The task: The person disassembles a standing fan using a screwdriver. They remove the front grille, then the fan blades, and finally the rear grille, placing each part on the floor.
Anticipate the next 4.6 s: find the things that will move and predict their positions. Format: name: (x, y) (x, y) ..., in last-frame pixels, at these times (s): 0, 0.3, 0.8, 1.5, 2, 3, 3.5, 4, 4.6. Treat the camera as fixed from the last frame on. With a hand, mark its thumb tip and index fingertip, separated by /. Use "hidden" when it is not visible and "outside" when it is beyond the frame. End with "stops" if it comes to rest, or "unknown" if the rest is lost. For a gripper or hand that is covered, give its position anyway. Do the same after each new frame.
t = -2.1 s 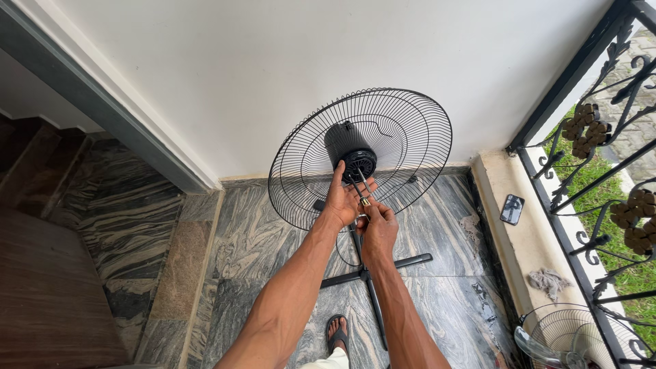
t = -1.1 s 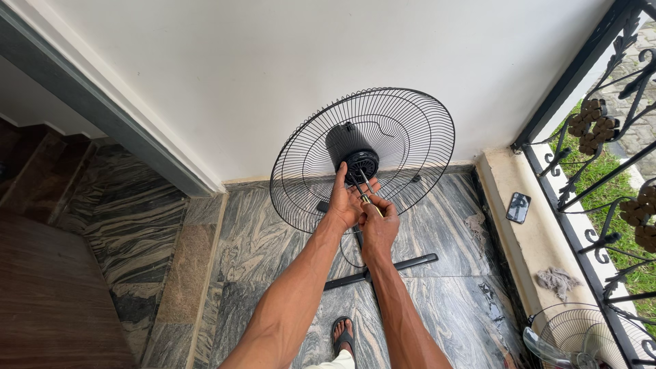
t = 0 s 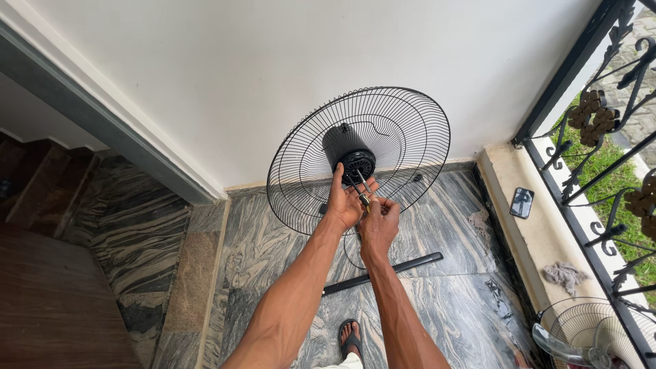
yellow and black screwdriver: (364, 200) (369, 201) (372, 192) (373, 185) (375, 186) (374, 186) (368, 196) (357, 204) (359, 209)
left hand: (338, 165)/(365, 181) (337, 163)/(367, 178) (341, 152)/(370, 164) (341, 144)/(369, 154) (342, 145)/(368, 153) (338, 150)/(372, 164) (338, 163)/(370, 176) (336, 166)/(371, 179) (335, 173)/(368, 184)
right hand: (372, 201)/(375, 204) (366, 204)/(375, 199) (371, 195)/(376, 193) (371, 179)/(376, 184) (373, 180)/(376, 184) (378, 181)/(379, 183) (380, 194)/(383, 197) (356, 206)/(367, 204) (371, 207)/(376, 212)

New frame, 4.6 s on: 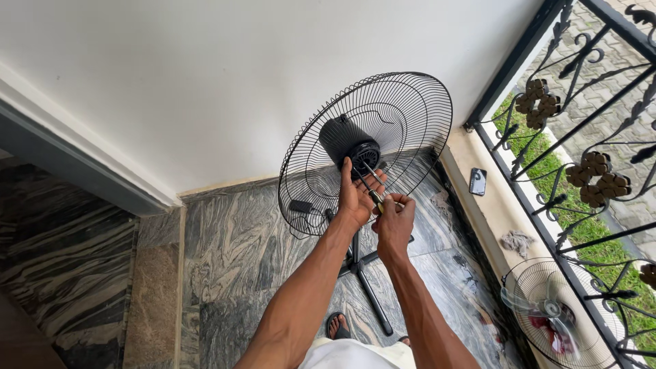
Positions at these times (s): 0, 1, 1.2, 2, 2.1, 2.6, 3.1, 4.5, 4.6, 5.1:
right hand: (389, 195)/(391, 199) (388, 196)/(395, 192) (394, 195)/(393, 200) (377, 198)/(387, 195) (376, 197)/(387, 195) (377, 194)/(385, 194) (372, 200)/(380, 199) (378, 196)/(383, 197) stops

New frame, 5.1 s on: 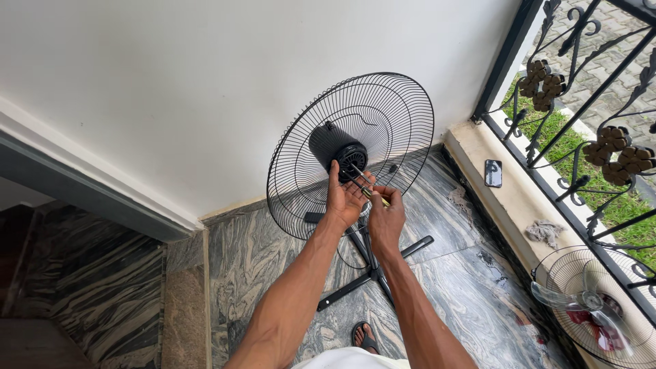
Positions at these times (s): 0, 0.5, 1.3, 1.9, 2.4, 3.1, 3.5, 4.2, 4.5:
right hand: (375, 191)/(375, 191) (372, 197)/(375, 194) (371, 195)/(372, 194) (375, 192)/(380, 191) (380, 191)/(381, 192) (377, 188)/(383, 195) (384, 191)/(387, 189) stops

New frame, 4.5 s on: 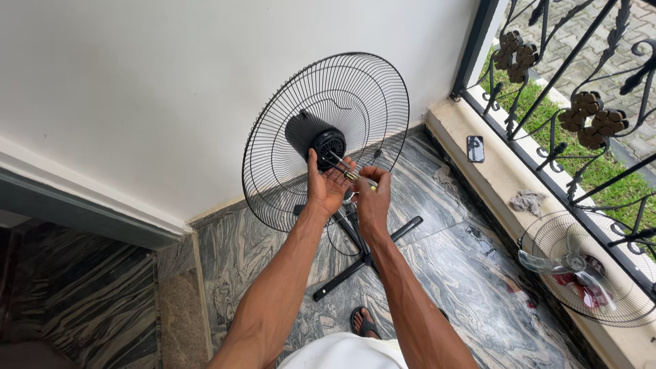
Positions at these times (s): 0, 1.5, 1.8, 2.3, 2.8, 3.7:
right hand: (357, 178)/(365, 172) (361, 172)/(373, 175) (363, 173)/(370, 177) (356, 177)/(370, 177) (357, 178)/(370, 175) (365, 183)/(380, 176)

